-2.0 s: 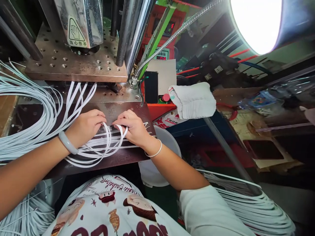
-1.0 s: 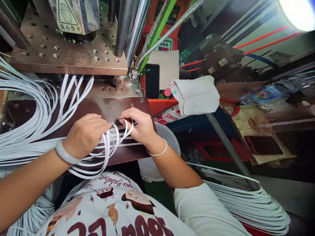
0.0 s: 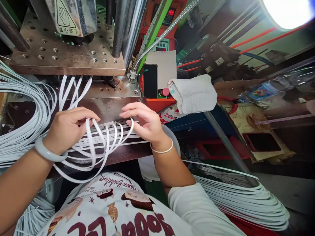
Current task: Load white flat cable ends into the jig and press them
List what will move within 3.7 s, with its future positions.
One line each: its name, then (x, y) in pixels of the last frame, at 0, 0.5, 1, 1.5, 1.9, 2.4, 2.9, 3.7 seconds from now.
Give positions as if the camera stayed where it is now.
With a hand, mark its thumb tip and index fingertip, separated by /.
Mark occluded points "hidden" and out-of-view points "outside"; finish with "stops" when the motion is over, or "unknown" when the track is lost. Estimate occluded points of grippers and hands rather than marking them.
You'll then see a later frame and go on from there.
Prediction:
small bunch of white flat cables: (101, 149) (108, 145) (110, 146) (110, 146) (108, 147) (108, 146) (103, 148) (101, 148)
left hand: (92, 117)/(99, 119) (95, 123)/(104, 126) (93, 122)/(103, 125) (95, 132)/(104, 132) (92, 133)/(102, 135) (91, 128)/(103, 125) (94, 122)/(95, 123) (85, 121)/(97, 117)
right hand: (127, 121)/(124, 119) (132, 113)/(125, 115) (132, 117)/(126, 120) (132, 117)/(125, 120) (132, 117)/(125, 120) (132, 118)/(126, 122) (126, 121)/(122, 127) (131, 120)/(125, 121)

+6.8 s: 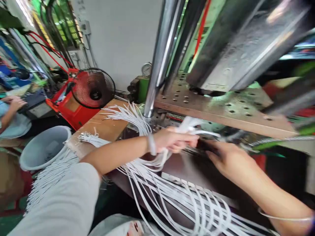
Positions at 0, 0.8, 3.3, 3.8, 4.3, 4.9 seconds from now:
metal slotted jig bar: hidden (183, 156) (195, 157) (195, 157) (195, 157) (198, 163)
small bunch of white flat cables: (180, 134) (121, 102) hidden hidden hidden hidden
left hand: (208, 137)/(186, 147) (134, 109)/(122, 111) unknown
right hand: (207, 152)/(201, 149) (205, 162)/(204, 160) outside outside/(205, 232) outside (237, 183)/(228, 174)

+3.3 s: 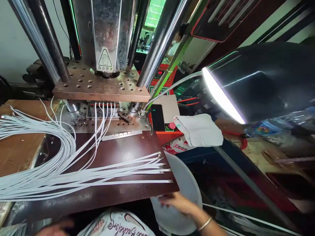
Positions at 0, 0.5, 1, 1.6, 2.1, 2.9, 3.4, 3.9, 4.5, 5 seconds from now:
metal slotted jig bar: (122, 135) (122, 135) (122, 135) (126, 138) (135, 142) (135, 142) (135, 142) (135, 142) (131, 162) (127, 158)
small bunch of white flat cables: (116, 169) (116, 169) (116, 169) (118, 166) (118, 165) (115, 170) (101, 142) (114, 159) (128, 186) (123, 186)
right hand: (157, 186)/(159, 187) (155, 189)/(143, 180) (142, 219)/(141, 219) (145, 139)/(140, 136) (133, 167)/(127, 157) (128, 144)/(120, 138) (125, 148)/(123, 136) (131, 145)/(127, 146) (132, 157)/(126, 159) (140, 150)/(137, 151)

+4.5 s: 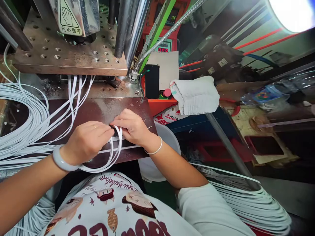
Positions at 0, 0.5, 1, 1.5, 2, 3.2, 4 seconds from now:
metal slotted jig bar: (111, 130) (107, 126) (109, 126) (114, 124) (110, 125) (110, 124) (111, 127)
small bunch of white flat cables: (109, 152) (102, 153) (101, 151) (103, 153) hidden (104, 154) (113, 149)
left hand: (108, 132)/(112, 133) (88, 124)/(100, 126) (97, 125)/(103, 126) (95, 133)/(106, 130) unknown
right hand: (114, 125)/(109, 128) (122, 117)/(119, 118) (121, 125)/(114, 128) (136, 121)/(130, 118) (146, 129)/(144, 132) (127, 126)/(122, 121) (137, 110)/(135, 111)

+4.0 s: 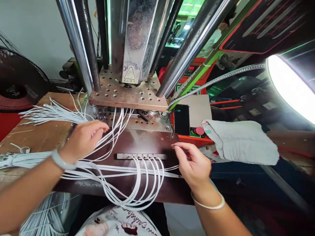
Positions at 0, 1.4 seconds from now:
small bunch of white flat cables: (117, 126) (127, 137)
left hand: (103, 127)/(109, 128) (117, 113)/(112, 115)
right hand: (174, 146)/(171, 147) (141, 106)/(140, 110)

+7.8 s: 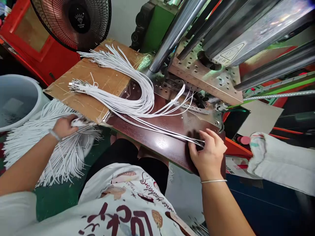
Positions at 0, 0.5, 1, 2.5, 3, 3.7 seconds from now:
large bundle of white flat cables: (66, 128) (69, 132) hidden (140, 126) (141, 105) (173, 118)
right hand: (190, 140)/(196, 130) (195, 141)/(196, 132) (51, 196)/(85, 99) (203, 156)/(197, 152) (192, 131)/(190, 127) (255, 166)/(258, 157)

